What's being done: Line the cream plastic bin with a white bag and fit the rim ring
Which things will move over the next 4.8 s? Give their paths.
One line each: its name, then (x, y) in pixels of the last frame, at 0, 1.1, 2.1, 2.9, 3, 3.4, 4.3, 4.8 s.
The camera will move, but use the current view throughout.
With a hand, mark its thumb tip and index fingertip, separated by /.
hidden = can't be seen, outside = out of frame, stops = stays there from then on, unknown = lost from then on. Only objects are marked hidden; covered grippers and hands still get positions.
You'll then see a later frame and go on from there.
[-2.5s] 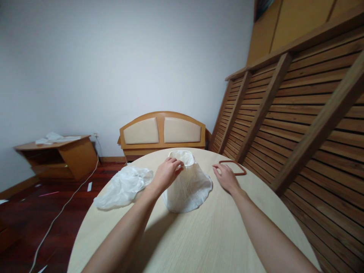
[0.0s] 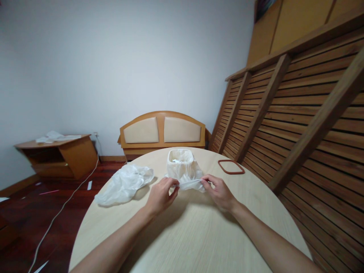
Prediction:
white plastic bag: (184, 173) (187, 171) (188, 172) (186, 172) (186, 172) (183, 174) (182, 176) (193, 176)
cream plastic bin: (181, 168) (181, 168) (177, 173) (178, 177) (179, 177) (179, 177) (181, 176) (193, 175)
left hand: (175, 188)/(177, 186) (167, 182)/(169, 182) (176, 192)/(177, 191) (169, 180)/(169, 181) (169, 180)/(168, 182) (165, 177)/(166, 179) (174, 186)/(173, 186) (179, 200)/(182, 200)
right hand: (201, 179)/(199, 185) (213, 173)/(213, 178) (226, 165)/(222, 164) (222, 166)/(219, 164) (221, 166)/(218, 164) (207, 175)/(207, 162) (191, 178)/(187, 175) (208, 173)/(203, 169)

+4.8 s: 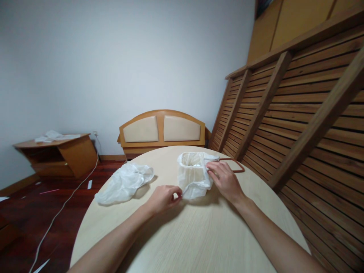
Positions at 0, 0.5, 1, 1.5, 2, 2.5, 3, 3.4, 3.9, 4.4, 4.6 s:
white plastic bag: (193, 174) (194, 174) (193, 170) (190, 170) (188, 173) (192, 174) (188, 173) (187, 171) (184, 172) (185, 175) (188, 180)
cream plastic bin: (193, 173) (195, 173) (197, 175) (191, 176) (187, 177) (191, 176) (190, 179) (188, 181) (186, 184) (184, 187) (183, 189)
left hand: (179, 198)/(182, 199) (177, 194)/(178, 197) (168, 176)/(168, 176) (172, 176)/(171, 163) (175, 182)/(180, 171) (175, 188)/(185, 175) (176, 190)/(189, 177) (176, 191)/(188, 177) (180, 201)/(196, 191) (184, 200)/(194, 192) (176, 183)/(179, 172)
right hand: (208, 171)/(203, 167) (212, 170)/(207, 167) (213, 170)/(209, 167) (207, 174)/(201, 169) (210, 170)/(211, 165) (217, 167)/(210, 163) (202, 180)/(193, 172) (197, 184)/(189, 178) (197, 178)/(192, 173) (197, 177)/(193, 176) (199, 176)/(195, 175)

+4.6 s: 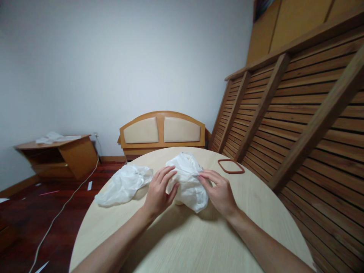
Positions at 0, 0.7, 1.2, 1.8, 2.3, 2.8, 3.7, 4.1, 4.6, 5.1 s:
white plastic bag: (188, 180) (194, 179) (198, 180) (202, 180) (206, 178) (199, 181) (191, 174) (193, 173) (197, 172) (196, 174)
cream plastic bin: (183, 190) (184, 194) (187, 195) (189, 196) (194, 196) (191, 198) (181, 190) stops
left hand: (176, 183)/(179, 173) (178, 187)/(180, 179) (186, 193)/(189, 186) (181, 190)/(185, 175) (184, 194)/(183, 173) (183, 190)/(186, 182) (177, 182)/(178, 176) (175, 180)/(175, 169) (176, 183)/(173, 166) (174, 182)/(174, 173)
right hand: (199, 177)/(195, 176) (210, 167)/(209, 165) (204, 169)/(206, 166) (218, 161)/(217, 162) (228, 159)/(226, 155) (212, 174)/(204, 174) (214, 171)/(208, 166) (216, 168)/(210, 164) (224, 162)/(221, 159) (219, 168)/(212, 165)

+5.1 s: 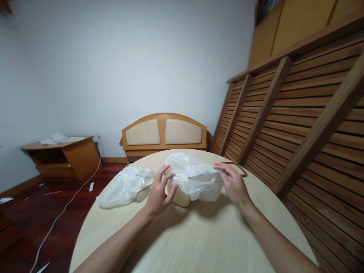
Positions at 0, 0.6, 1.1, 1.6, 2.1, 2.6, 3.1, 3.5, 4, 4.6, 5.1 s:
white plastic bag: (197, 177) (192, 181) (188, 178) (195, 183) (205, 185) (213, 185) (199, 183) (208, 185) (204, 187) (209, 186) (213, 184)
cream plastic bin: (181, 192) (180, 192) (180, 192) (179, 190) (179, 188) (179, 187) (180, 186) stops
left hand: (174, 185)/(175, 175) (174, 183)/(178, 176) (174, 185)/(178, 176) (171, 182)/(172, 174) (172, 182)/(171, 169) (173, 182)/(174, 172) (174, 183)/(179, 176) (174, 182)/(177, 176) (175, 183)/(178, 179) (176, 184)/(180, 179) (176, 184)/(181, 179)
right hand: (221, 172)/(213, 168) (209, 180)/(202, 177) (198, 187)/(191, 182) (213, 175)/(209, 174) (234, 162)/(234, 161) (240, 163)/(241, 163) (198, 194)/(201, 166) (218, 174)/(213, 173) (199, 181)/(196, 159) (197, 185)/(184, 159) (200, 168)/(199, 165)

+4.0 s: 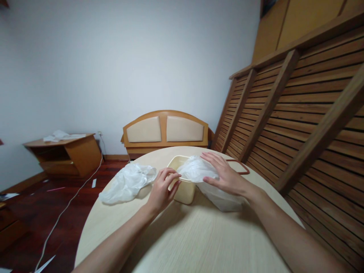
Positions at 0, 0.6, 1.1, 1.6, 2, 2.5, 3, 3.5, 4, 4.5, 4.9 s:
white plastic bag: (208, 184) (213, 183) (216, 182) (217, 186) (214, 189) (214, 191) (214, 191) (212, 182) (214, 162) (240, 176) (226, 183)
cream plastic bin: (184, 182) (184, 181) (184, 181) (181, 181) (181, 180) (181, 180) (181, 181) (181, 181) (180, 179) (179, 167) (180, 160)
left hand: (178, 180)/(181, 177) (180, 181)/(184, 177) (180, 182)/(185, 176) (177, 179)/(180, 173) (176, 178)/(181, 173) (176, 178)/(180, 175) (176, 178)/(180, 176) (176, 178)/(181, 175) (174, 175)/(176, 174) (174, 162)/(175, 163) (177, 155)/(177, 154)
right hand: (202, 179)/(199, 157) (200, 183)/(186, 157) (203, 165)/(202, 163) (208, 179)/(200, 166) (189, 173)/(185, 159) (193, 168)/(190, 167) (195, 169)/(191, 166) (199, 152)/(193, 150) (216, 132)/(212, 128) (221, 143)/(215, 142) (206, 160)/(202, 158)

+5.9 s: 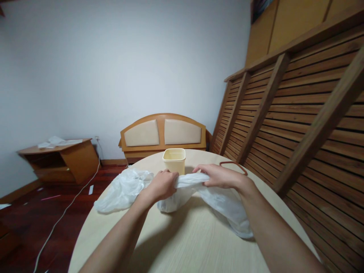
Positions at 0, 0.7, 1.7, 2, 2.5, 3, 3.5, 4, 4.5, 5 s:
white plastic bag: (207, 194) (207, 194) (209, 218) (209, 218) (209, 216) (207, 217) (204, 226) (200, 220) (197, 203) (195, 208)
left hand: (172, 186)/(176, 183) (197, 208)/(199, 180) (178, 190)/(179, 187) (176, 191)/(176, 191) (171, 184)/(169, 187) (188, 213)/(189, 187) (186, 208)/(182, 211) (185, 215)/(184, 212) (183, 202)/(181, 202) (180, 204)/(182, 201)
right hand: (206, 183)/(193, 176) (212, 198)/(196, 176) (189, 208)/(186, 202) (193, 200)/(192, 204) (192, 196)/(190, 191) (190, 205)/(187, 189) (189, 215)/(189, 217) (205, 233)/(194, 211) (226, 191)/(214, 189) (208, 213)/(199, 197)

